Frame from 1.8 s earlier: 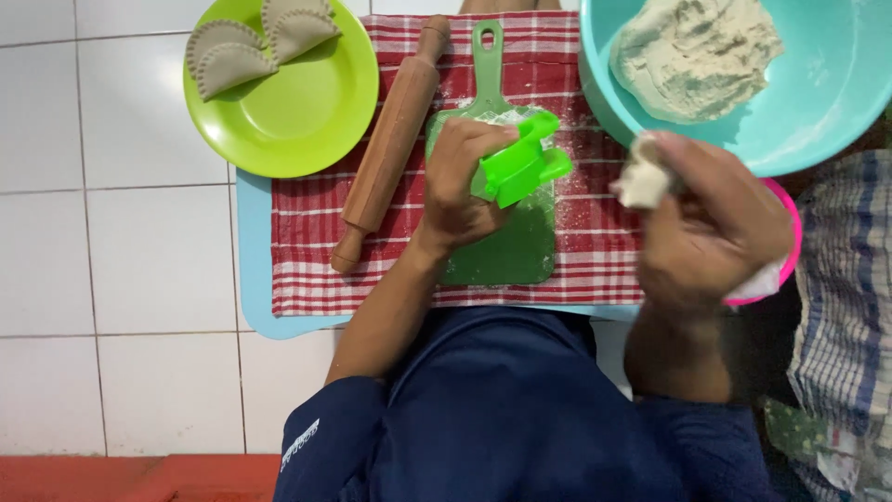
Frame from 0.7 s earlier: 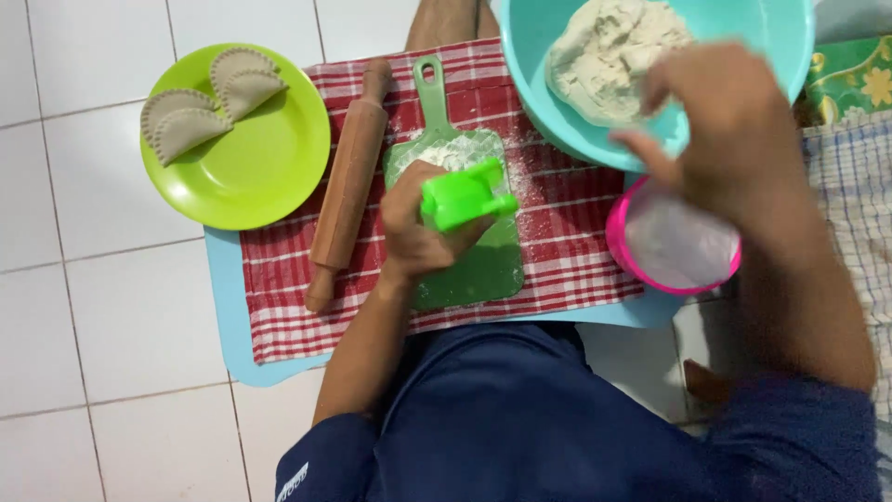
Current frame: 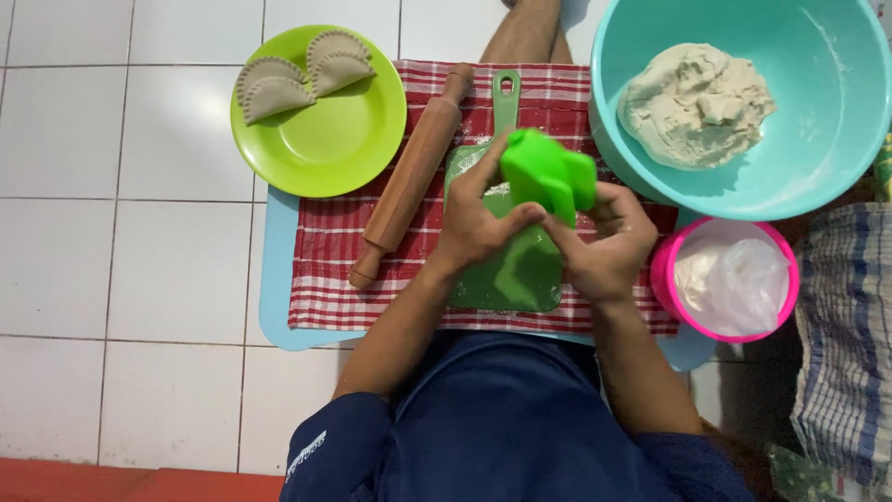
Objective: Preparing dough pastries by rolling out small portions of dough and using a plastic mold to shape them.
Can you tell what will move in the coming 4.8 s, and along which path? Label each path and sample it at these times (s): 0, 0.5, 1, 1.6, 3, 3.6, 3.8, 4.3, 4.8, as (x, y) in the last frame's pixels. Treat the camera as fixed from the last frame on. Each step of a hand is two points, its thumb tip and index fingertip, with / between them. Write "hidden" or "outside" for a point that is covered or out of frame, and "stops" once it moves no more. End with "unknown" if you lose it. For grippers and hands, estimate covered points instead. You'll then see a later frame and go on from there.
green plastic pastry mold: (546, 173) (544, 167) (547, 179) (533, 210) (560, 149) (534, 80) (529, 88) (522, 81) (522, 81)
crimped half-moon pastry: hidden hidden (573, 179) (543, 191) (563, 192) (546, 204) (536, 167) (329, 108) (268, 113)
left hand: (546, 216)/(516, 129) (542, 220)/(512, 140) (476, 164)/(484, 199) (487, 161)/(501, 117) (539, 130)/(531, 140) (503, 60)/(500, 49) (503, 64)/(487, 36) (313, 123)/(315, 116) (242, 120)/(239, 116)
right hand: (539, 216)/(572, 189) (559, 201)/(559, 180) (616, 178)/(596, 169) (548, 246)/(559, 183) (566, 195)/(554, 175) (563, 196)/(559, 180) (573, 156)/(556, 144) (364, 112)/(362, 108) (308, 106)/(305, 102)

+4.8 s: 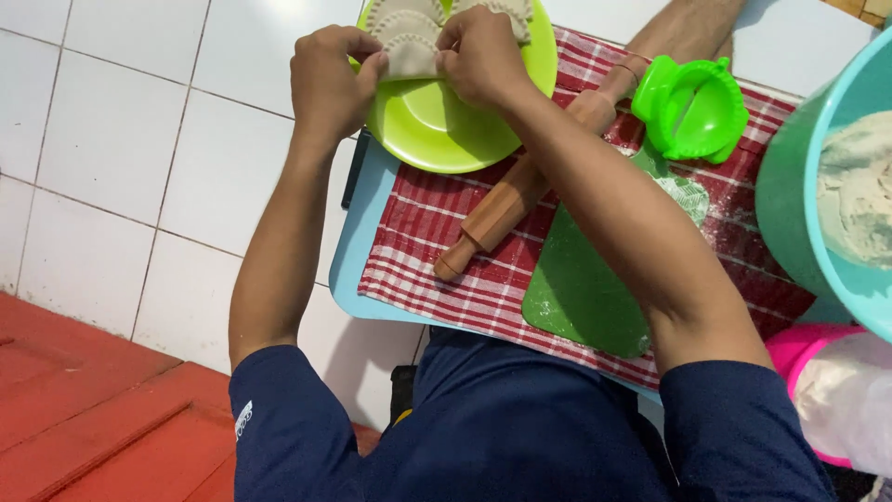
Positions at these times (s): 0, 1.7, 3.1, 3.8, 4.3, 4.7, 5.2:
crimped half-moon pastry: (410, 59) (426, 43) stops
left hand: (376, 57)/(373, 52) outside outside outside outside outside outside
right hand: (444, 57)/(442, 52) outside outside outside outside outside outside

